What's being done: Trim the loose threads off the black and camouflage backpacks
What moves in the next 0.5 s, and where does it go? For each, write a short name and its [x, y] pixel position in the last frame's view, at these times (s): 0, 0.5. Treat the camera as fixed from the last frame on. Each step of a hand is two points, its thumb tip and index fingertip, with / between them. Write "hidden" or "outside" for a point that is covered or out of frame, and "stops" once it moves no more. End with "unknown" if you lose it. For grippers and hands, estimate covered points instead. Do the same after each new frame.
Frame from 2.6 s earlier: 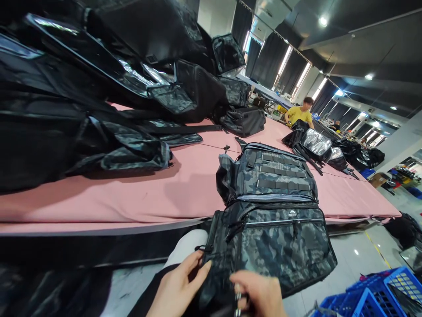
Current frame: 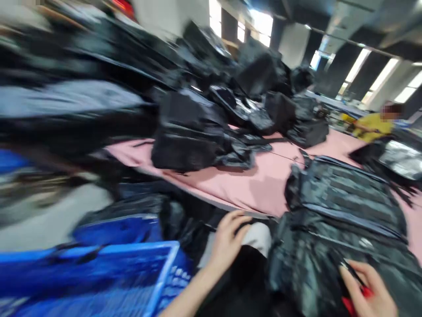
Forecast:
left hand: [247, 229]/[250, 222] [291, 247]/[293, 245]

